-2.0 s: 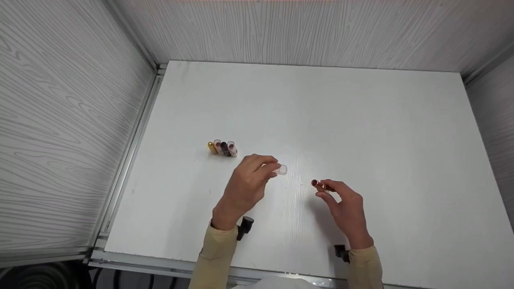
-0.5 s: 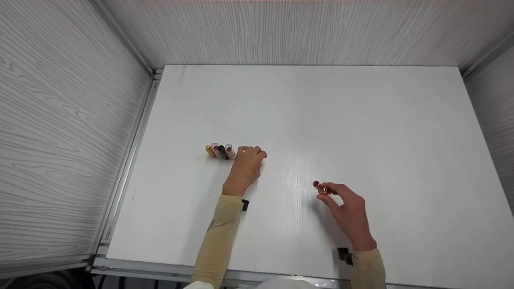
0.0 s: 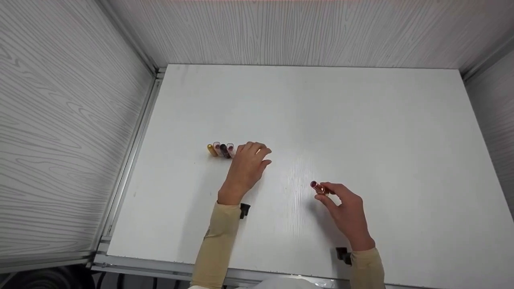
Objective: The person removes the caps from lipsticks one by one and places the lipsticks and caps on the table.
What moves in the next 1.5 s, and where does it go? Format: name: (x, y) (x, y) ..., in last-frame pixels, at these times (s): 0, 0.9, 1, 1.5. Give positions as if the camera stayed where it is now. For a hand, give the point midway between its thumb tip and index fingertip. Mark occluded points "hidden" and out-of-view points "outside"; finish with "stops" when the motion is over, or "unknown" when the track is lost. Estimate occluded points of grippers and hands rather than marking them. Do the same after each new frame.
left hand: (268, 153) (303, 185) stops

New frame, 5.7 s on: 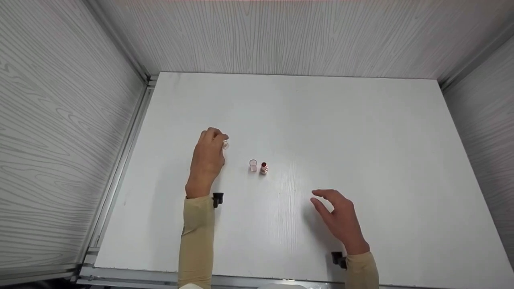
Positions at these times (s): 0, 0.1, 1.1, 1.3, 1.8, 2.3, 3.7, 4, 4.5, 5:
rose-gold lipstick with bright red tip: (226, 144) (227, 143) (275, 172) (285, 180) (300, 194) (305, 198) (314, 193) stops
clear lipstick cap: hidden hidden hidden hidden (296, 190) hidden (275, 166) (273, 162) (271, 158) (271, 157)
left hand: (222, 138) (223, 137) (270, 167) (280, 174) (294, 186) (297, 191) (268, 165) (265, 160) (264, 155) (267, 154)

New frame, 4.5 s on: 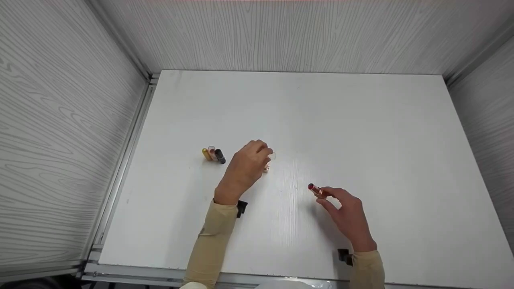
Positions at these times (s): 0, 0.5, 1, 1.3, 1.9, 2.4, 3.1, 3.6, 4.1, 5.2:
clear lipstick cap: (272, 156) (273, 155) hidden hidden hidden hidden hidden hidden (278, 166) (278, 166)
left hand: (266, 153) (268, 152) (268, 153) (268, 154) (270, 154) (277, 161) (279, 163) (293, 166) (307, 182) (303, 183)

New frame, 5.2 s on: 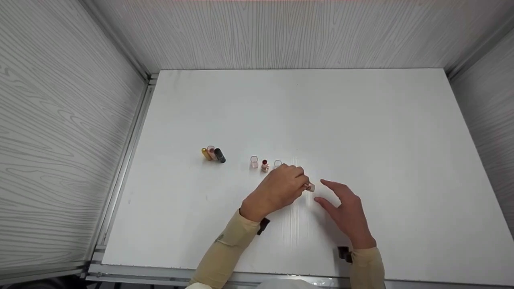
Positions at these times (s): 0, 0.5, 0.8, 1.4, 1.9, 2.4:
rose-gold lipstick with bright red tip: (310, 187) (297, 169) (292, 164) stops
left hand: (304, 181) (292, 162) (287, 156) (286, 157) (289, 153) (278, 152)

